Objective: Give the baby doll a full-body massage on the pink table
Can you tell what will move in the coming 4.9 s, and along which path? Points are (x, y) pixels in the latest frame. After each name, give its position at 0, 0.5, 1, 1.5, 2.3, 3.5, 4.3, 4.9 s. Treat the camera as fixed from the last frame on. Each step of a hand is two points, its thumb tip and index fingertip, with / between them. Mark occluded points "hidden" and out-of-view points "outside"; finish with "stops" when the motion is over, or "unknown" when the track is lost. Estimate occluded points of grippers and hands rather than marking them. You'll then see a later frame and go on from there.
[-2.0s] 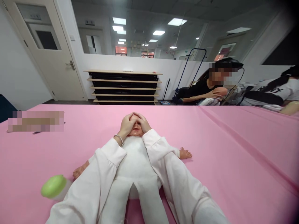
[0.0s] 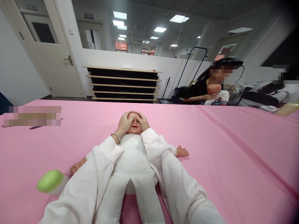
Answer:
left hand: (132, 117)/(134, 112) (130, 116)/(134, 113) (131, 117)/(134, 113) (131, 117)/(134, 113) (131, 117)/(134, 113) (133, 124)/(127, 114) (132, 127)/(125, 115) (131, 126)/(126, 115)
right hand: (136, 117)/(133, 112) (137, 118)/(134, 113) (137, 117)/(133, 113) (136, 118)/(134, 112) (137, 118)/(133, 113) (135, 126)/(140, 115) (138, 128)/(140, 116) (139, 126)/(140, 116)

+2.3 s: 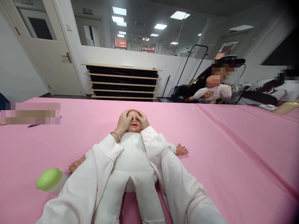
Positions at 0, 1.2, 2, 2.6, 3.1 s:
left hand: (131, 115)/(134, 111) (133, 122)/(127, 112) (132, 126)/(125, 113) (130, 124)/(125, 113) (134, 128)/(126, 114)
right hand: (137, 116)/(133, 111) (134, 125)/(140, 113) (137, 126)/(140, 115) (139, 124)/(140, 115) (134, 128)/(140, 114)

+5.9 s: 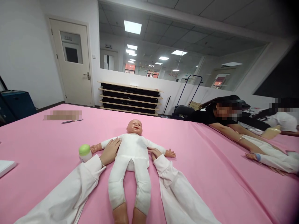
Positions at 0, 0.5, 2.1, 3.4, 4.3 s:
small bottle with green cap: (85, 153) (86, 151) (98, 149) stops
left hand: (120, 149)/(123, 141) (94, 151)/(91, 139) (149, 190)/(152, 159) (135, 142)/(139, 141) (131, 142)/(134, 137)

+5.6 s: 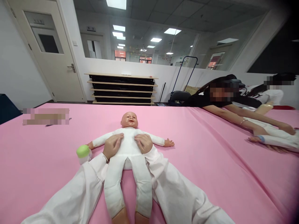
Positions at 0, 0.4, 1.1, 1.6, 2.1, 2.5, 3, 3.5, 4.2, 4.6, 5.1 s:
left hand: (119, 138)/(123, 137) (126, 141)/(131, 134) (116, 138)/(122, 136) (125, 139)/(129, 133) (120, 137)/(124, 136) (125, 139)/(129, 132) (110, 136)/(109, 131) (114, 137)/(113, 131) (113, 138)/(112, 132) (123, 135)/(123, 128) (123, 160)/(129, 151)
right hand: (137, 139)/(133, 139) (132, 141)/(129, 133) (137, 136)/(136, 134) (134, 139)/(131, 132) (137, 136)/(136, 135) (134, 138)/(131, 132) (148, 136)/(153, 133) (147, 138)/(148, 133) (127, 158)/(120, 154) (132, 160)/(124, 160) (131, 158)/(128, 146)

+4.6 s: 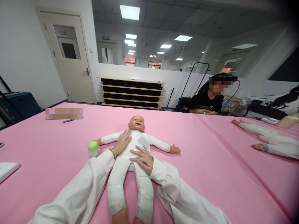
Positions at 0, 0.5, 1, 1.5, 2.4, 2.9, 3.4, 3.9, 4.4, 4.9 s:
left hand: (129, 136)/(129, 130) (129, 159)/(134, 152) (127, 158)/(134, 153) (127, 158)/(134, 154) (127, 158)/(133, 152) (128, 169)/(133, 155) (119, 222)/(132, 208) (131, 189)/(137, 171) outside (140, 153)/(145, 147)
right hand: (137, 160)/(129, 160) (136, 158)/(133, 147) (130, 149)/(126, 142) (133, 191)/(127, 174) (131, 189)/(125, 171) (139, 193)/(129, 188) stops

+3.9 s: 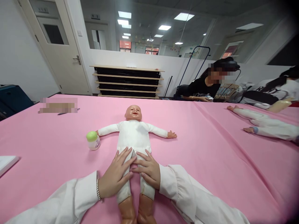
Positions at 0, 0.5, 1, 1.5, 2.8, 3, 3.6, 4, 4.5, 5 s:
left hand: (132, 172)/(138, 157) (135, 214)/(151, 203) (140, 140)/(144, 135) (132, 133)/(135, 125) (117, 127)/(116, 123) (114, 126)/(114, 124) stops
right hand: (140, 174)/(131, 170) (140, 174)/(131, 170) (140, 173)/(131, 170) (135, 148)/(133, 134) (149, 134)/(150, 126) (159, 135)/(158, 127) (165, 135)/(165, 127) stops

